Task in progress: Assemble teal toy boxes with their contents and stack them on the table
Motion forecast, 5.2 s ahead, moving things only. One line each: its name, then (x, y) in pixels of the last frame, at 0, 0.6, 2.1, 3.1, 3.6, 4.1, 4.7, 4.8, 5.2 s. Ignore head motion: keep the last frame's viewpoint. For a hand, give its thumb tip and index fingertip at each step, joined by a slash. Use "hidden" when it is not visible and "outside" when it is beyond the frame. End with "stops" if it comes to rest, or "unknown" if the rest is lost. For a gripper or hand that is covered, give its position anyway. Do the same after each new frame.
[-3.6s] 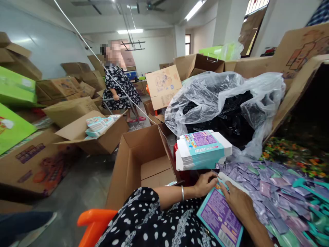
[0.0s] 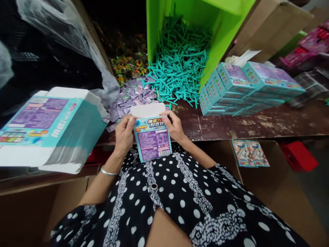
teal toy box: (153, 138) (152, 140) (144, 143) (149, 133) (145, 116) (153, 124) (166, 109) (168, 110) (169, 124)
left hand: (135, 116)/(136, 120) (145, 121)/(142, 118) (130, 122)/(137, 121) (133, 121)/(133, 123) (122, 112)/(132, 111) (141, 125)/(139, 118) (146, 126)/(147, 123) (148, 123)/(146, 120) (154, 116)/(153, 107)
right hand: (162, 116)/(160, 117) (153, 122)/(154, 118) (147, 118)/(146, 120) (147, 110)/(147, 115) (157, 97)/(151, 99) (166, 117)/(163, 111) (194, 102)/(182, 102) (197, 102)/(185, 98) (186, 120)/(186, 95)

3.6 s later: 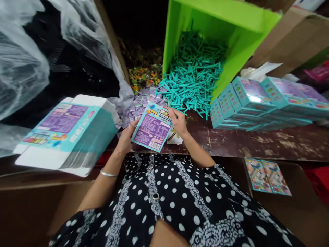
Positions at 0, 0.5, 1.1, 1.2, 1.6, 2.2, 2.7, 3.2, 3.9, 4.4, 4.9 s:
teal toy box: (153, 128) (159, 137) (172, 124) (174, 125) (174, 139) (265, 78) (260, 83) stops
teal toy box: (63, 122) (63, 122) (63, 122) (63, 122) (63, 122) (63, 122) (63, 122) (63, 122) (59, 127) outside (125, 155)
left hand: (132, 123)/(141, 120) (148, 137)/(147, 128) (153, 139)/(154, 136) (155, 136)/(153, 132) (162, 130)/(162, 119) (154, 140)/(153, 135) (152, 145)/(152, 139) (153, 148)/(153, 142) (95, 127)/(80, 121) outside (147, 134)/(149, 142)
right hand: (167, 109)/(160, 110) (174, 131)/(172, 123) (205, 119)/(192, 116) (209, 119)/(196, 112) (196, 138)/(197, 110) (288, 90)/(294, 85) (275, 97)/(275, 94) (248, 89)/(256, 87) (195, 111)/(194, 102) (155, 128)/(149, 104) (137, 140)/(128, 130)

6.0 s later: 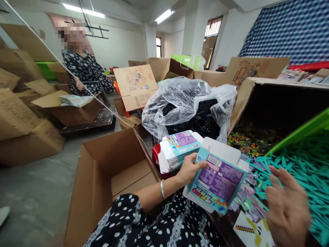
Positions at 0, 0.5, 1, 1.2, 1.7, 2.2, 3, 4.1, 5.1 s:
teal toy box: (216, 178) (209, 201) (208, 207) (207, 208) (209, 207) (207, 207) (212, 180) (190, 197) (187, 196)
left hand: (211, 164)/(205, 162) (209, 167)/(208, 172) (209, 172)/(202, 175) (210, 181)/(208, 178) (212, 172)/(207, 178) (208, 184)/(206, 180) (205, 161)/(199, 161) (206, 191)/(199, 186) (200, 189)/(196, 187)
right hand: (262, 186)/(276, 168) (228, 178)/(221, 178) (219, 179)/(224, 190) (214, 182)/(210, 179) (215, 176)/(210, 182) (219, 189)/(212, 182) (250, 206)/(244, 194) (247, 223)/(250, 221) outside

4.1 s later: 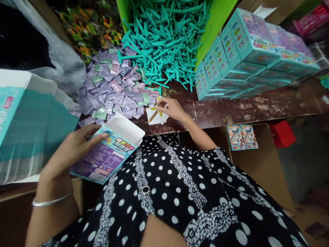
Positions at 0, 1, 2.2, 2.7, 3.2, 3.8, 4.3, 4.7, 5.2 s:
teal toy box: (107, 152) (108, 151) (109, 151) (111, 146) (114, 145) (114, 138) (112, 137) (114, 140) (104, 134)
white sticker card: (155, 115) (155, 115) (160, 113) (126, 121) hidden hidden hidden hidden hidden
teal plastic stick: hidden hidden hidden hidden hidden (157, 88) (83, 36) outside (86, 31)
black perforated plastic board: hidden hidden hidden hidden hidden hidden hidden (10, 53) (55, 63)
left hand: (109, 133)/(107, 133) (109, 134)/(109, 134) (109, 135)/(108, 135) (111, 128)/(111, 129) (115, 124)/(114, 128) (113, 117)/(112, 124) (107, 117)/(109, 123) (108, 117)/(111, 122) (88, 115)/(99, 120)
right hand: (153, 112)/(154, 109) (174, 196)/(160, 185) (162, 114)/(166, 116) (131, 112)/(130, 108) (156, 93)/(156, 92) (159, 89)/(158, 89) (77, 45)/(79, 46) outside/(1, 40) (64, 55)/(87, 62)

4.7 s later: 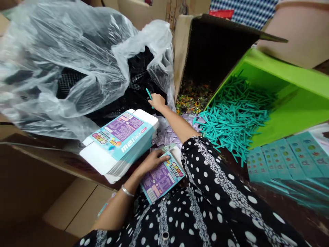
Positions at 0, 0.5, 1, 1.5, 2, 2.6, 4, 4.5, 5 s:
teal toy box: (162, 176) (161, 167) (170, 164) (171, 167) (170, 168) (173, 168) hidden (185, 181) (189, 187)
teal plastic stick: (150, 96) (197, 115) (211, 135) hidden hidden hidden hidden hidden hidden
black perforated plastic board: (149, 104) (173, 121) (191, 140) hidden hidden hidden hidden hidden hidden
clear bag of colorful pieces: hidden hidden hidden hidden (183, 104) (186, 128) hidden hidden hidden
left hand: (171, 156)/(166, 159) (165, 151)/(162, 153) (171, 150)/(164, 149) (172, 152)/(166, 151) (172, 150)/(167, 154) (173, 152)/(167, 153) unknown
right hand: (150, 101)/(150, 100) (180, 120)/(185, 124) (202, 137)/(200, 138) (176, 140)/(182, 148) (182, 105)/(179, 102) (191, 125)/(191, 112) (197, 144)/(193, 135) (197, 160)/(197, 161) (197, 168)/(191, 163)

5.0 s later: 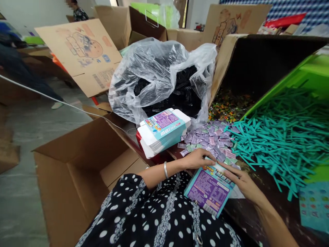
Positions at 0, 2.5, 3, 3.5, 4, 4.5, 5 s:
teal toy box: (162, 123) hidden (193, 153) (188, 169) (193, 148) (188, 166) (187, 170)
right hand: (223, 169)/(217, 166) outside (208, 176)/(209, 173) (207, 193)/(206, 186) (236, 155)/(233, 140) (212, 151)/(209, 157) (203, 157)/(204, 156)

